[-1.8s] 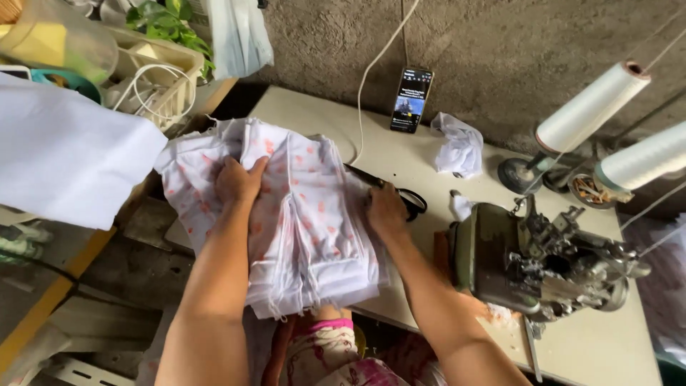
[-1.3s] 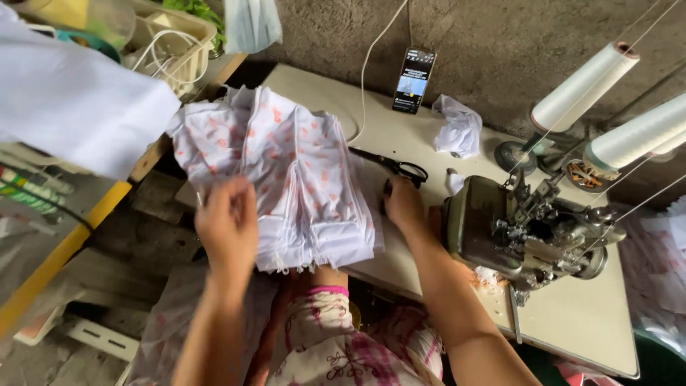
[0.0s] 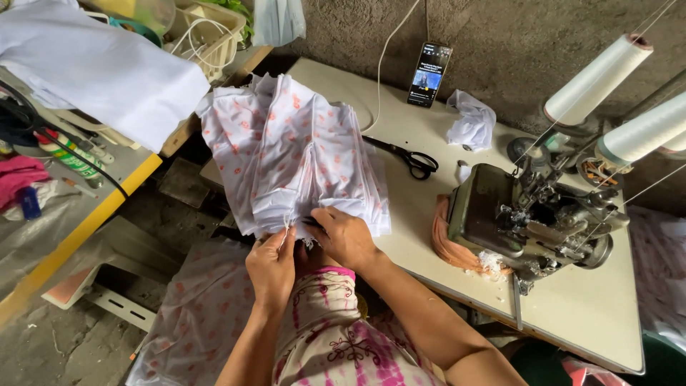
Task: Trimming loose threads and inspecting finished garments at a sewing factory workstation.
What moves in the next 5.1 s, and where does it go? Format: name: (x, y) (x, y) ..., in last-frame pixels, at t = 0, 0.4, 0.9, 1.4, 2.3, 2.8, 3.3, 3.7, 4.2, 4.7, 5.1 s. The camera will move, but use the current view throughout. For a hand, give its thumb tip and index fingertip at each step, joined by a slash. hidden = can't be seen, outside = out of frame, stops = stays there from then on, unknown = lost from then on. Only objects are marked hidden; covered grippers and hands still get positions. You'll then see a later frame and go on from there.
small black thread snips: (311, 222) (305, 223) (303, 224) (301, 217) (296, 218) (294, 216) (287, 211) (434, 214) (444, 251) (373, 252) (352, 245)
left hand: (295, 233)/(292, 229) (297, 235)/(292, 231) (297, 238)/(294, 234) (282, 238)/(280, 232) (287, 227)/(283, 227) (284, 231)/(281, 229) (285, 235)/(281, 232) (383, 269)/(380, 269) (406, 265)/(424, 236) (336, 235)/(307, 227) (328, 240)/(329, 244)
right hand: (308, 228)/(314, 218) (301, 228)/(312, 226) (302, 229)/(312, 229) (301, 223)/(313, 223) (295, 225)/(308, 225) (292, 223)/(305, 225) (286, 217)/(295, 219) (420, 215)/(422, 212) (427, 252)/(432, 251) (359, 258)/(368, 247) (343, 251)/(347, 236)

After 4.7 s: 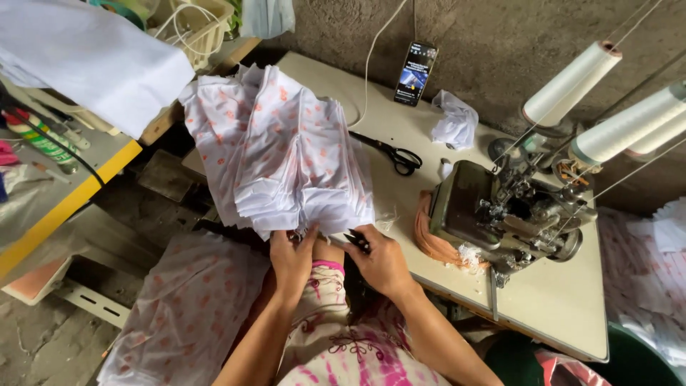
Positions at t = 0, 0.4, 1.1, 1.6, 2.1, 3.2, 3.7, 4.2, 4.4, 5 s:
small black thread snips: (356, 240) (335, 234) (326, 228) (299, 217) (283, 209) (325, 257) (376, 293) (354, 256) (338, 232) (312, 221)
left hand: (320, 223)/(292, 216) (312, 229)/(313, 234) (296, 223)/(295, 229) (281, 215)/(276, 217) (276, 216)/(275, 223) (290, 284)/(276, 300) (397, 218)/(395, 208) (288, 232)/(288, 224) (270, 203)/(269, 188) (268, 218)/(266, 192)
right hand: (342, 246)/(352, 236) (327, 239)/(331, 225) (319, 235)/(326, 225) (294, 223)/(299, 210) (283, 216)/(291, 215) (318, 262)/(317, 248) (369, 301)/(376, 288) (346, 271)/(350, 251) (323, 244)/(325, 220) (301, 228)/(304, 205)

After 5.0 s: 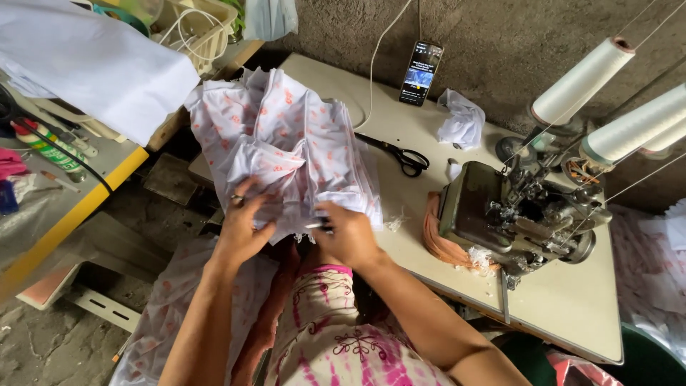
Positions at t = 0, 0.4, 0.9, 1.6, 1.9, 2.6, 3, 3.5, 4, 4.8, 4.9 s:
small black thread snips: (322, 224) (323, 204) (320, 213) (317, 226) (300, 230) (306, 229) (287, 214) (280, 216) (281, 218) (340, 292) (350, 298)
left hand: (277, 221)/(275, 196) (245, 183)/(249, 187) (265, 180)/(268, 185) (261, 225)/(267, 216) (283, 224)/(280, 238) (273, 222)/(276, 233) (267, 216)/(272, 217) (267, 228)/(271, 225) (276, 230)/(271, 236) (372, 242)/(362, 254) (401, 220)/(396, 226)
right hand: (310, 231)/(314, 208) (312, 206)/(311, 199) (270, 247)/(260, 234) (304, 227)/(304, 221) (289, 241)/(292, 238) (295, 232)/(300, 224) (282, 218)/(292, 217) (278, 223)/(286, 222) (277, 225)/(288, 223) (330, 298)/(344, 294) (345, 307)/(345, 292)

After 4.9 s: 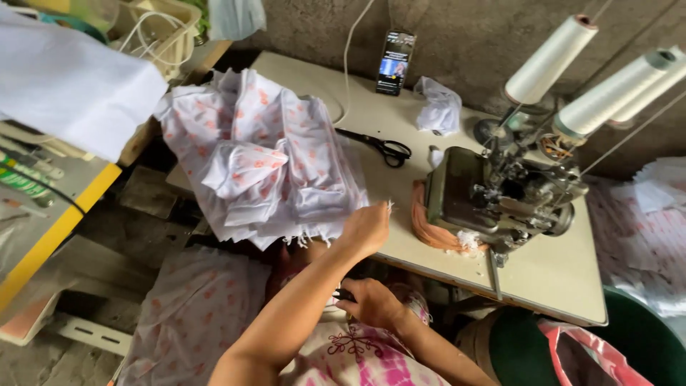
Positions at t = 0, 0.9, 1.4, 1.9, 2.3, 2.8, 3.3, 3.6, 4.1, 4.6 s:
small black thread snips: (343, 295) (347, 281) (323, 244) (307, 236) (301, 236) (343, 281) (366, 288) (361, 265) (330, 250) (337, 244)
left hand: (386, 212)/(382, 218) (309, 232)/(292, 227) (306, 230)/(302, 231) (293, 239)/(292, 235) (293, 241)/(291, 237) (351, 250)/(349, 249) (363, 252)/(361, 248) (336, 246)/(325, 246) (326, 251)/(324, 249) (316, 236)/(312, 235)
right hand: (339, 304)/(338, 289) (340, 286)/(344, 281) (320, 251)/(325, 243) (309, 239)/(312, 235) (306, 239)/(305, 235) (344, 290)/(348, 279) (364, 298)/(368, 284) (357, 272)/(364, 264) (333, 254)/(335, 246) (339, 250)/(346, 246)

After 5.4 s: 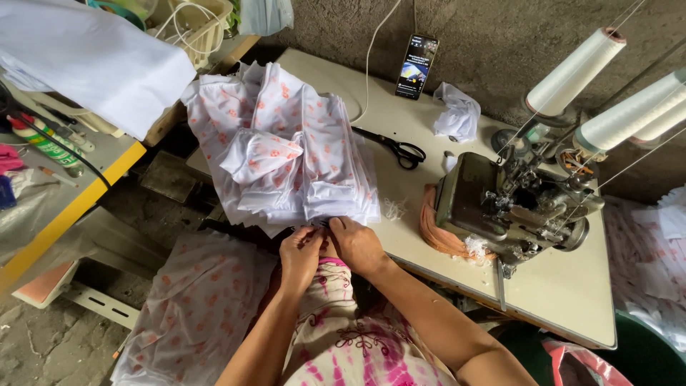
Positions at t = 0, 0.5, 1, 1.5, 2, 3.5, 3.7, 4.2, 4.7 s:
small black thread snips: (325, 224) (346, 256) (367, 288) (326, 201) (358, 185) (390, 191) (408, 194) (391, 189) (388, 173)
left hand: (324, 233)/(325, 231) (370, 248)/(365, 247) (374, 243)/(378, 233) (294, 207)/(285, 217) (281, 211)/(251, 212) (310, 218)/(310, 231) (349, 231)/(335, 235) (339, 206)/(335, 187) (327, 153)/(322, 148)
right hand: (334, 232)/(335, 228) (354, 271)/(364, 266) (363, 300)/(366, 289) (319, 222)/(319, 181) (350, 197)/(346, 183) (377, 189)/(379, 176) (399, 194)/(402, 192) (379, 188)/(384, 193) (373, 174)/(376, 185)

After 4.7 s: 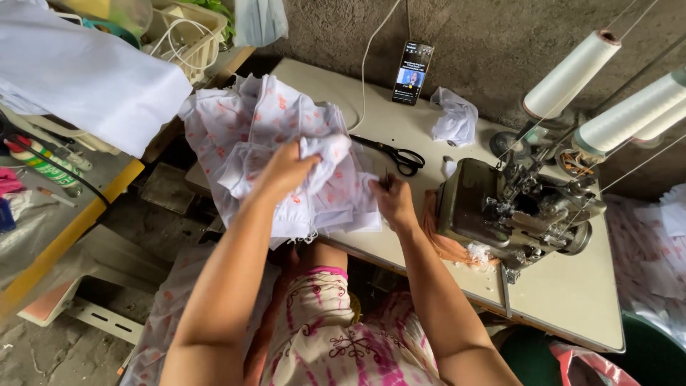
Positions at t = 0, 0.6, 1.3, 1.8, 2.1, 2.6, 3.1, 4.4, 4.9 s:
small black thread snips: (387, 181) (372, 199) (360, 212) (384, 222) (390, 208) (326, 221) (304, 227) stops
left hand: (325, 165)/(320, 159) (331, 164)/(321, 160) (341, 175)/(337, 160) (352, 202)/(355, 185) (298, 234)/(278, 213) (247, 204)/(261, 182) (253, 202)/(256, 183) (290, 220)/(296, 227) (272, 201)/(272, 217)
right hand: (372, 182)/(376, 193) (367, 203)/(376, 202) (346, 207)/(350, 218) (376, 224)/(375, 232) (372, 206)/(382, 199) (324, 228)/(319, 214) (291, 189)/(292, 200) (296, 220)/(296, 231) (300, 226)/(299, 223)

